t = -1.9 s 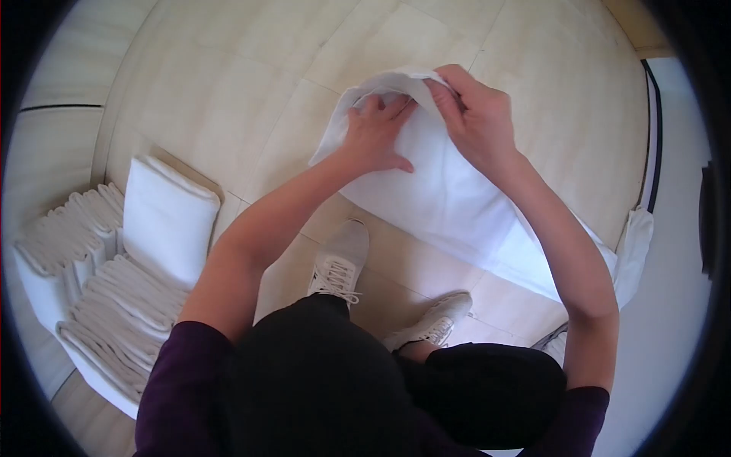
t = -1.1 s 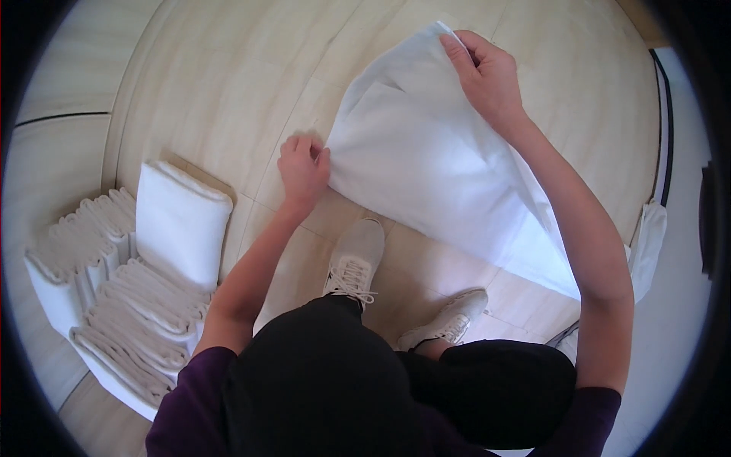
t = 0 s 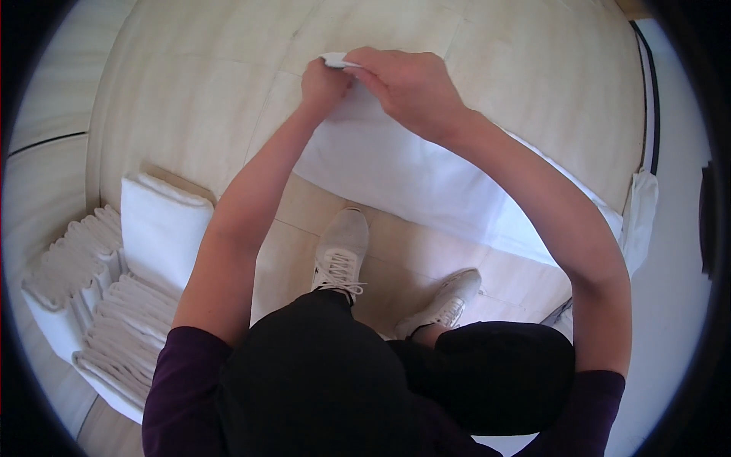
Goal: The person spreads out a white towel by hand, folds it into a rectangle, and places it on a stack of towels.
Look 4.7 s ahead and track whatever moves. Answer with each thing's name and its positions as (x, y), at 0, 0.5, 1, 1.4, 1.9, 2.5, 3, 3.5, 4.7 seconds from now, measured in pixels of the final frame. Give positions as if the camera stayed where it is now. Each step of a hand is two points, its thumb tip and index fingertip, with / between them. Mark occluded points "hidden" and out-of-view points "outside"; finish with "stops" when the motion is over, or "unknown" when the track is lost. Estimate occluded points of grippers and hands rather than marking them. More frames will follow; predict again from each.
white towel: (428, 183) (490, 166) (458, 171) (464, 179) (469, 183) (464, 174) (468, 178) (479, 182) (467, 164)
left hand: (341, 70)/(333, 72) (338, 81)/(353, 78) (293, 141)/(298, 131) (283, 146)/(279, 121) (330, 100)/(324, 80) (299, 77)/(314, 55) (277, 163)/(288, 164) (381, 185)/(404, 163) (272, 113)/(235, 98)
right hand: (363, 74)/(358, 72) (422, 163)/(409, 124) (504, 245)/(503, 232) (507, 234)/(511, 218) (563, 181)/(567, 171) (561, 180)/(568, 172) (529, 205)/(541, 188) (414, 190)/(419, 161) (431, 211)/(436, 180)

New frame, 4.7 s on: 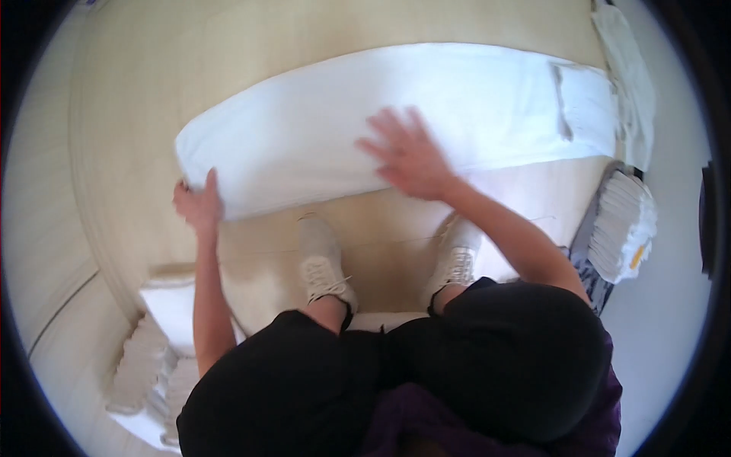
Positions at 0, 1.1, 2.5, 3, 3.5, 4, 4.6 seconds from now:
white towel: (394, 103) (463, 99) (466, 109) (368, 98) (368, 103) (352, 106) (321, 114)
left hand: (210, 173)/(179, 180) (390, 147)/(396, 94) (325, 134)/(316, 125) (208, 101)/(202, 95) (393, 149)/(370, 131) (399, 147)/(379, 134) (238, 139)/(224, 126)
right hand: (380, 172)/(362, 140) (416, 132)/(410, 117) (400, 129)/(411, 87) (508, 179)/(510, 163) (497, 74)/(501, 65) (500, 101)/(512, 79) (505, 135)/(505, 135)

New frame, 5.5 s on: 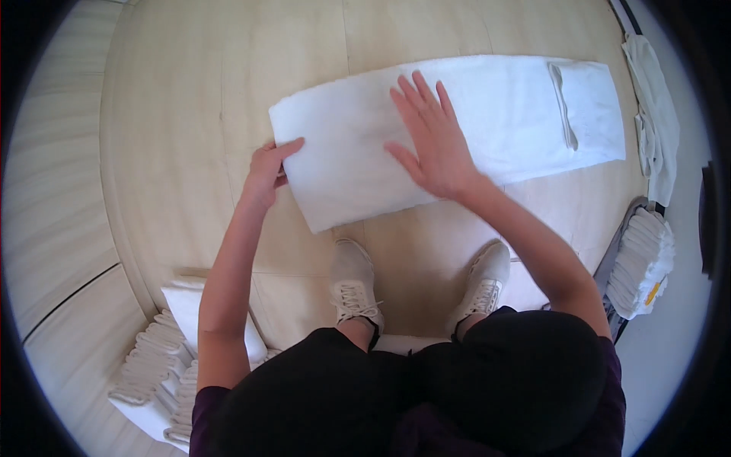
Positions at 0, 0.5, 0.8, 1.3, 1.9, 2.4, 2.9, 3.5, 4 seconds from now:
white towel: (468, 131) (436, 130) (484, 126) (459, 126) (451, 135) (479, 151) (444, 171) (471, 174) (454, 176)
left hand: (301, 142)/(297, 144) (239, 151)/(257, 142) (392, 134)/(392, 98) (341, 105)/(331, 99) (338, 183)/(344, 172) (445, 121)/(426, 103) (373, 209)/(364, 186) (439, 141)/(447, 97) (421, 161)/(399, 144)
right hand: (393, 151)/(405, 98) (386, 203)/(385, 165) (512, 147)/(485, 132) (475, 171)/(484, 149) (477, 166)/(483, 140) (518, 211)/(487, 195) (479, 236)/(472, 213) (516, 182)/(541, 151) (516, 181)/(495, 178)

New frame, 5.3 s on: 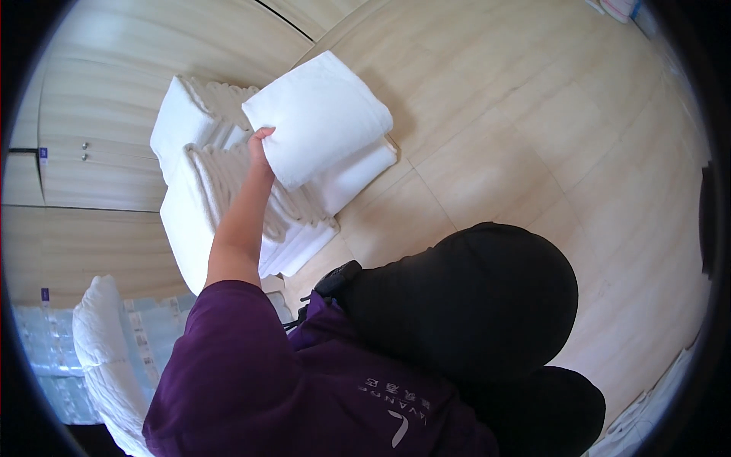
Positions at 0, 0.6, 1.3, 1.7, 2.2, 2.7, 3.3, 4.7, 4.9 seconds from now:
white towel: (320, 118) (334, 143) (336, 142) hidden hidden hidden (379, 134) stops
white towel: outside outside outside outside outside outside (649, 221) (589, 231) (593, 212)
left hand: (272, 132)/(284, 125) (319, 133)/(316, 108) (314, 137)/(307, 112) (418, 95)/(414, 77) (629, 230)/(630, 223) (604, 255)/(602, 251) (602, 242)/(611, 231) (555, 124)/(560, 103) (501, 31)/(506, 14)
right hand: (522, 312)/(534, 306) (529, 314)/(531, 312) (537, 342)/(538, 337) (487, 429)/(497, 431) (397, 453)/outside outside (590, 253)/(617, 231) (600, 396)/(617, 397) (603, 386)/(621, 373)

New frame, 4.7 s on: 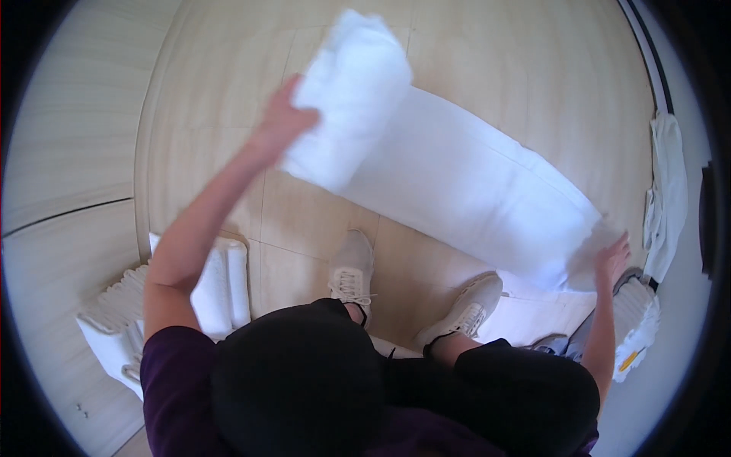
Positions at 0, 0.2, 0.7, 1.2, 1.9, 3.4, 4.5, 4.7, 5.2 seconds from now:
white towel: (440, 171) (415, 168) (380, 157) (368, 160) (365, 193) (486, 230) outside hidden (553, 167)
left hand: (314, 114)/(309, 83) (210, 82)/(202, 61) (297, 112)/(302, 92) (198, 161)/(202, 156) (183, 224)/(188, 222) (161, 148)/(163, 139) unknown
right hand: (607, 247)/(625, 232) (602, 240)/(608, 215) (590, 235)/(591, 215) (617, 303)/(618, 297) (580, 346)/(580, 342) (584, 292)/(588, 277) unknown

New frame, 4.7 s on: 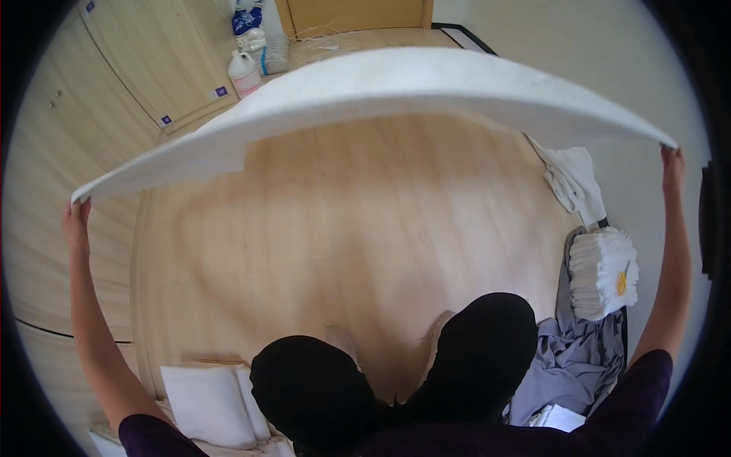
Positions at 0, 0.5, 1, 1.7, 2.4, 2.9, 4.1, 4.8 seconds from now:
white towel: (377, 86) (376, 209) (355, 237) (384, 240) (350, 252) (354, 250) (384, 250) (378, 273)
left hand: (73, 197)/(78, 190) (121, 273)/(125, 269) (144, 286)/(146, 282) (235, 304)/(238, 274) (247, 262)/(247, 256) (245, 252)/(243, 252) (240, 191)/(243, 184) (248, 315)/(254, 308)
right hand: (672, 143)/(666, 136) (594, 248)/(592, 246) (579, 222)/(582, 221) (519, 277)/(525, 262) (522, 242)/(521, 236) (519, 226)/(520, 224) (497, 174)/(497, 170) (540, 267)/(533, 256)

